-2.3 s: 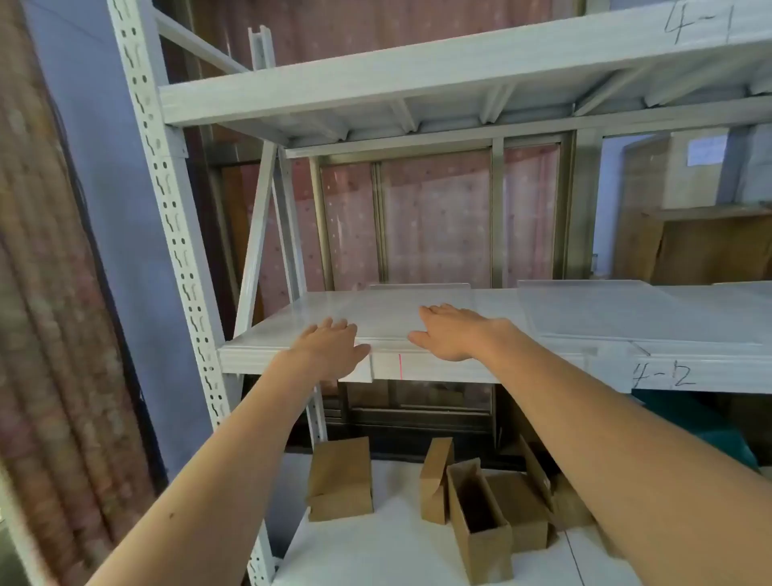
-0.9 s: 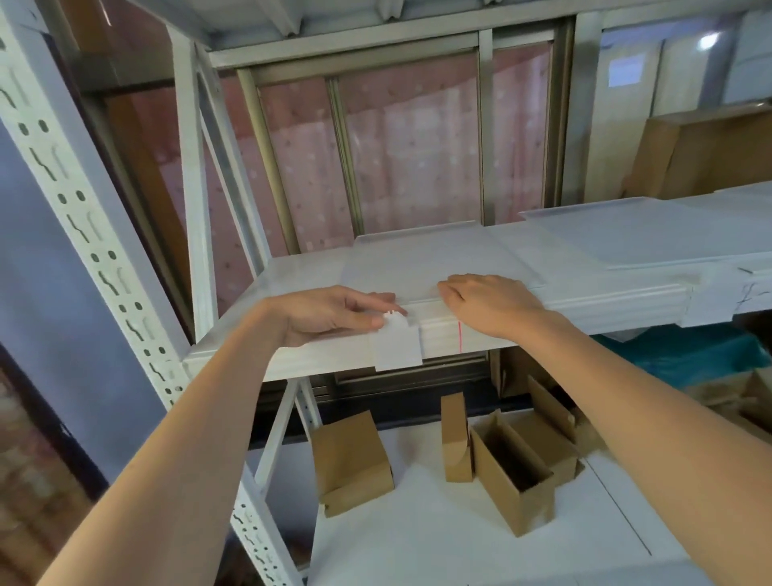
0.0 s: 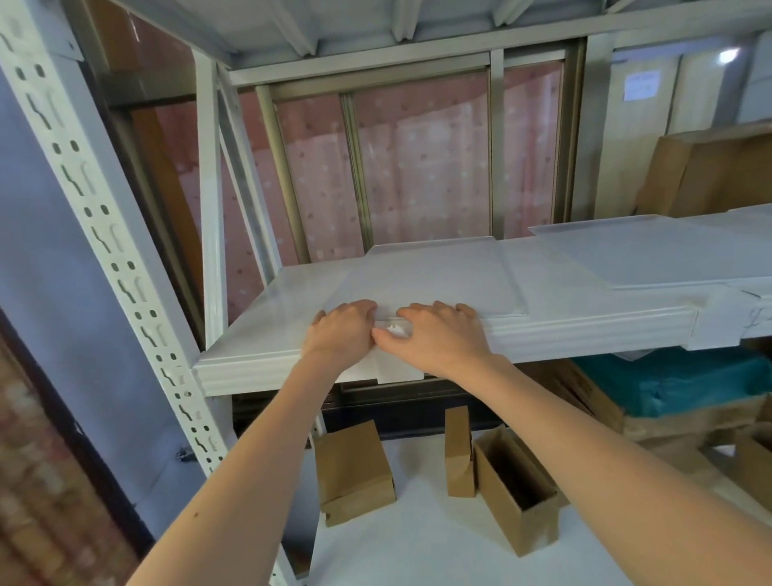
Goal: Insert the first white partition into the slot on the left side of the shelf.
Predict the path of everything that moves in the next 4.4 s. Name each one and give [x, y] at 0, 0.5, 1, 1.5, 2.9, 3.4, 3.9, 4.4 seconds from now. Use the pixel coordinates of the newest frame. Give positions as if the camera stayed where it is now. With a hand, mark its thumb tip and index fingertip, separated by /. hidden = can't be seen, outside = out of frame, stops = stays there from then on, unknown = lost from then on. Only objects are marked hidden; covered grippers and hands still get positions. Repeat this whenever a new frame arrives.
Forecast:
translucent white partition panel: [428, 279] [428, 279] [428, 279] [428, 279] [428, 279] [428, 279] [407, 279] [402, 278]
white plastic slot clip: [399, 355] [408, 354] [411, 353] [418, 354] [434, 353] stops
left hand: [368, 315]/[374, 301] [356, 316]/[363, 305] [362, 317]/[368, 303] [359, 318]/[359, 312] [363, 312]/[362, 302] [362, 310]/[362, 303] [367, 303]/[353, 284] [334, 288]/[308, 280]
right hand: [376, 326]/[397, 316] [382, 329]/[383, 313] [375, 337]/[388, 306] [390, 330]/[382, 312] [406, 327]/[400, 312] [409, 324]/[401, 309] [460, 286]/[452, 285] [435, 305]/[464, 314]

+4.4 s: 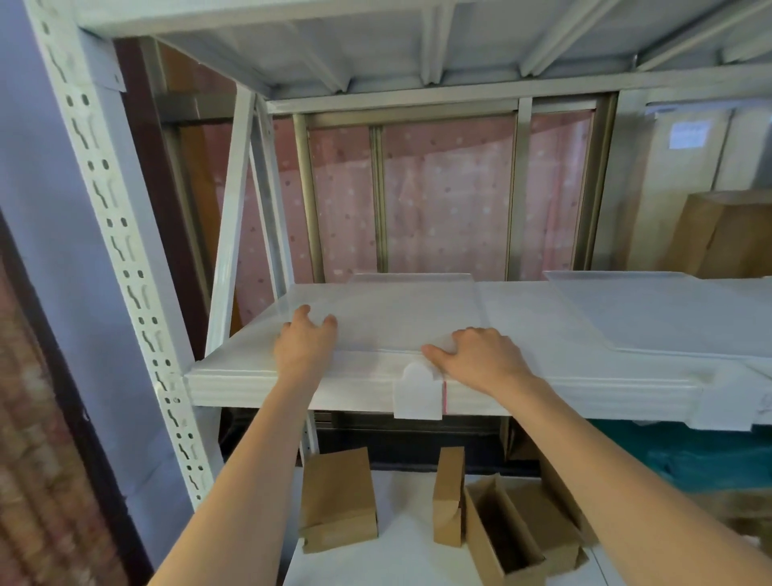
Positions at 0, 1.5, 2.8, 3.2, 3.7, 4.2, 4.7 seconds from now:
translucent white partition panel: [396, 313] [408, 215] [385, 223] [391, 214] [420, 209] [429, 208] [405, 207]
left hand: [330, 314]/[307, 303] [416, 348]/[429, 332] [440, 354]/[412, 320] [417, 310]/[428, 316] [416, 324]/[420, 299] [442, 269]/[439, 258] [428, 273]/[435, 273]
right hand: [426, 343]/[457, 355] [408, 323]/[401, 287] [408, 271]/[401, 278] [417, 275]/[409, 277] [428, 183]/[415, 200] [444, 207]/[439, 212] [420, 212]/[408, 216]

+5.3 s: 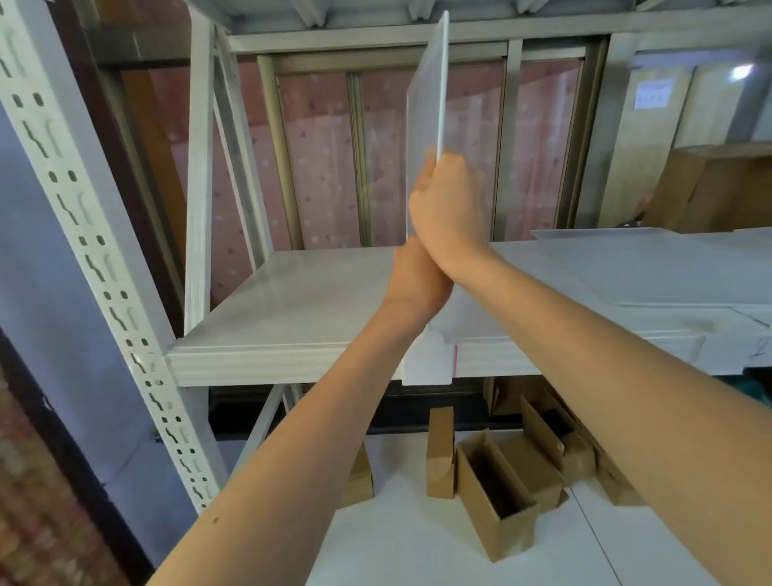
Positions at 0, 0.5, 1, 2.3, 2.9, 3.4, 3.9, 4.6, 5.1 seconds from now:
translucent white partition panel: [425, 163] [419, 160] [417, 166] [415, 180] [418, 181] [417, 179] [420, 182] [420, 180] [433, 184]
left hand: [440, 251]/[446, 256] [443, 267]/[456, 263] [434, 264]/[440, 270] [427, 331]/[417, 339] [424, 327]/[417, 335] [430, 327]/[420, 333] [408, 223]/[423, 221] [422, 142]/[461, 160] [462, 155]/[464, 163]
right hand: [437, 169]/[429, 186] [434, 167]/[420, 184] [432, 172]/[420, 182] [424, 297]/[436, 315] [423, 300]/[434, 306] [421, 307]/[433, 315] [423, 203]/[417, 237] [439, 128]/[380, 171] [514, 158]/[438, 163]

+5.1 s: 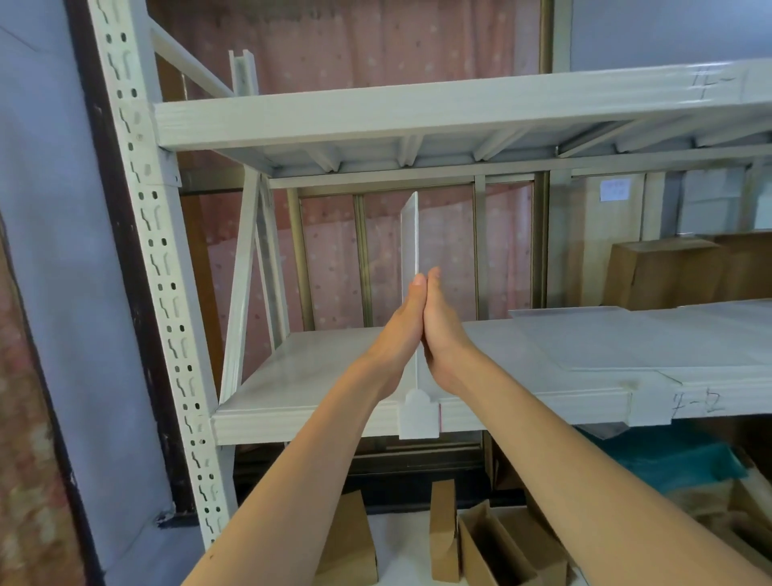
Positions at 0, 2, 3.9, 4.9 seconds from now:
left hand: [428, 273]/[434, 272] [423, 340]/[428, 324] [690, 358]/[677, 362] [593, 359]/[586, 354]
right hand: [460, 274]/[417, 273] [408, 300]/[406, 324] [689, 327]/[644, 345] [680, 344]/[658, 346]

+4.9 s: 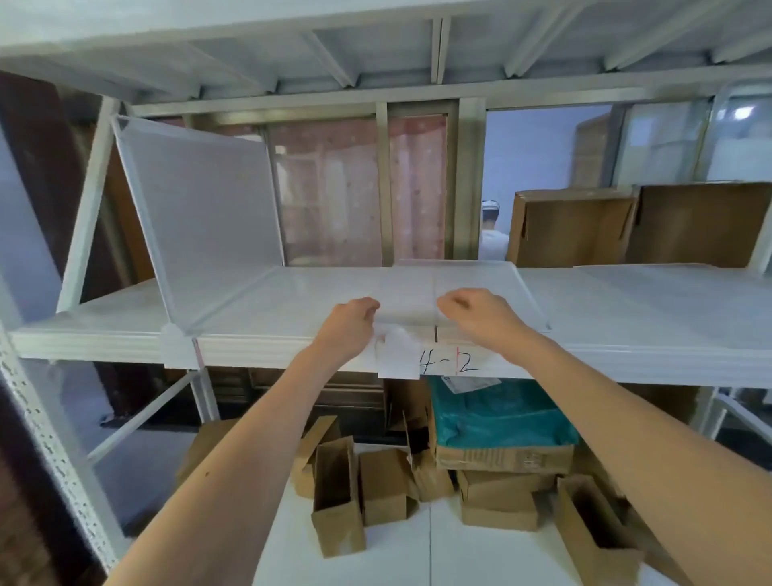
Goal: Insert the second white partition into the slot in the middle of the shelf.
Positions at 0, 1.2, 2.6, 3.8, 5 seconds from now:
white plastic slot clip: [399, 354] [398, 353] [417, 354] [418, 356] [411, 358]
left hand: [365, 309]/[376, 305] [371, 321]/[369, 312] [370, 319]/[369, 320] [382, 319]/[380, 320] [375, 324]/[372, 324]
right hand: [439, 299]/[439, 301] [378, 329]/[398, 335] [400, 364]/[405, 326] [395, 357]/[423, 336] [394, 361]/[426, 343]

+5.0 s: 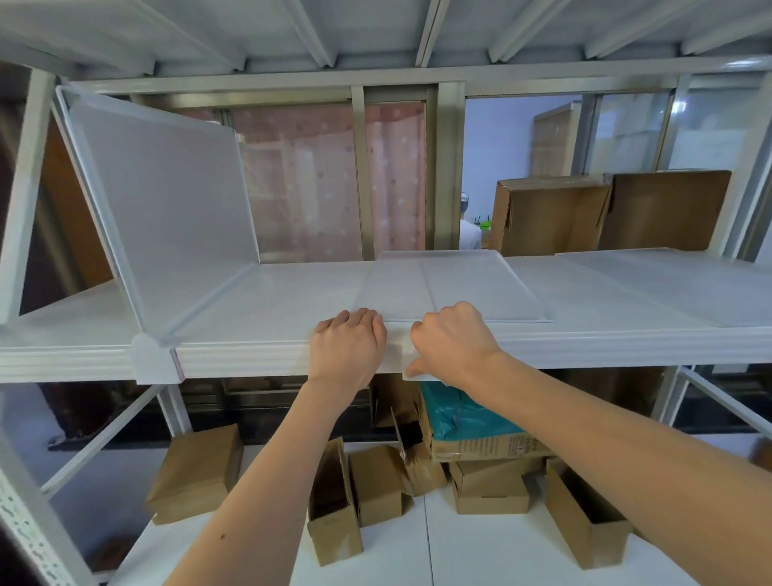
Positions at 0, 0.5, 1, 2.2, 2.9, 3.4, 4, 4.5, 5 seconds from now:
white plastic slot clip: [420, 356] [442, 359] [463, 362] [493, 352] [490, 351] [490, 352] [455, 351] [453, 353] [449, 353]
left hand: [377, 322]/[370, 322] [373, 322]/[369, 320] [472, 384]/[459, 326] [459, 315]/[446, 335] [444, 315]/[434, 320] [443, 314]/[433, 319] [433, 312]/[435, 329] [481, 316]/[449, 321] [464, 322]/[444, 321]
right hand: [401, 360]/[433, 339] [429, 368]/[454, 349] [456, 367]/[477, 349] [478, 336]/[479, 312] [482, 354]/[486, 325] [477, 353]/[481, 321] [439, 352]/[447, 322] [472, 333]/[464, 332] [485, 307]/[475, 315]

